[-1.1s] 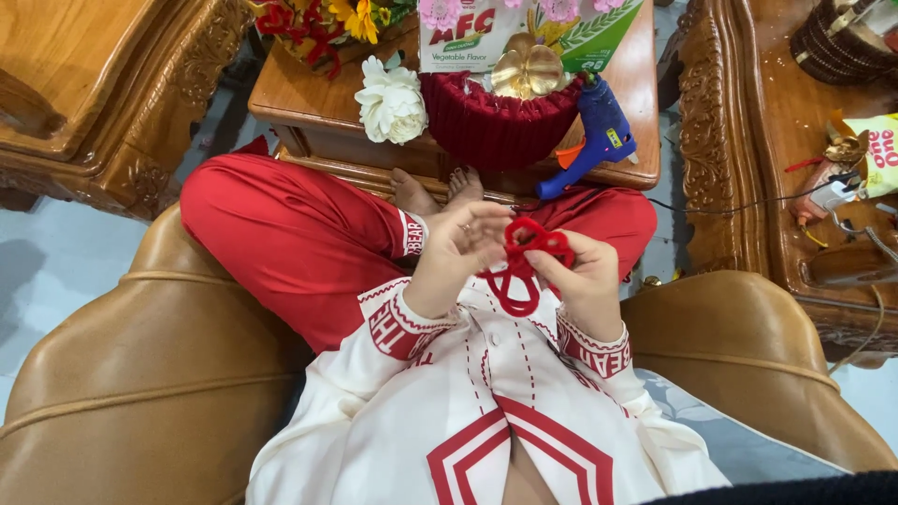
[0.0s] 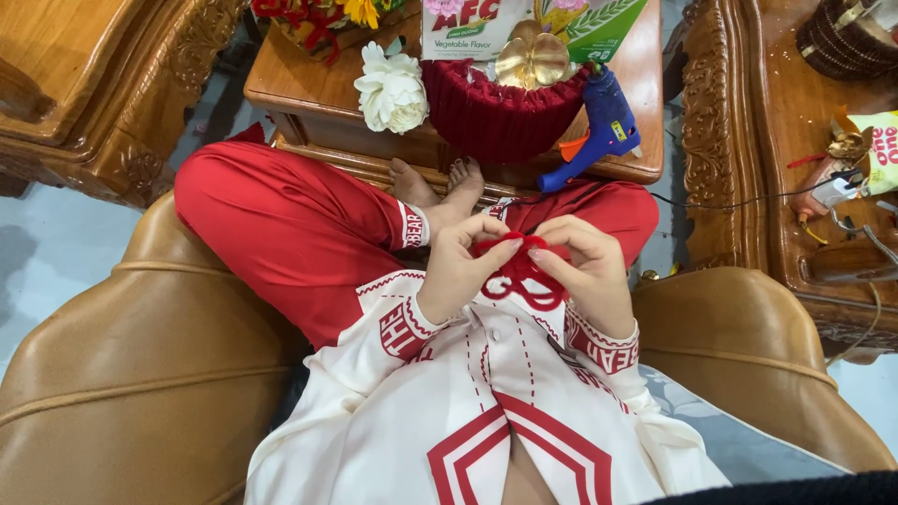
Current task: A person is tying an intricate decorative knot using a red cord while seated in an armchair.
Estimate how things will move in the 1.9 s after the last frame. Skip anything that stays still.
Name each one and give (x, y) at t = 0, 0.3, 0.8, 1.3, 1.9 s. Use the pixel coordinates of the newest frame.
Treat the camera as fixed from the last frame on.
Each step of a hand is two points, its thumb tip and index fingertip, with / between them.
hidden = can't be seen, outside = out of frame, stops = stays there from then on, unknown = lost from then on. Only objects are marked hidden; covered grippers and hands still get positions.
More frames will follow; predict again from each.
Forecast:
red cord decorative knot: (521, 267) (520, 267) (519, 266) (517, 254) (528, 217)
left hand: (518, 242)/(514, 232) (507, 231)/(508, 234) (512, 232)/(507, 235) (497, 220)/(499, 228) (487, 220)/(468, 200)
right hand: (527, 253)/(531, 251) (542, 236)/(541, 248) (536, 233)/(529, 242) (500, 270)/(513, 246) (545, 222)/(543, 233)

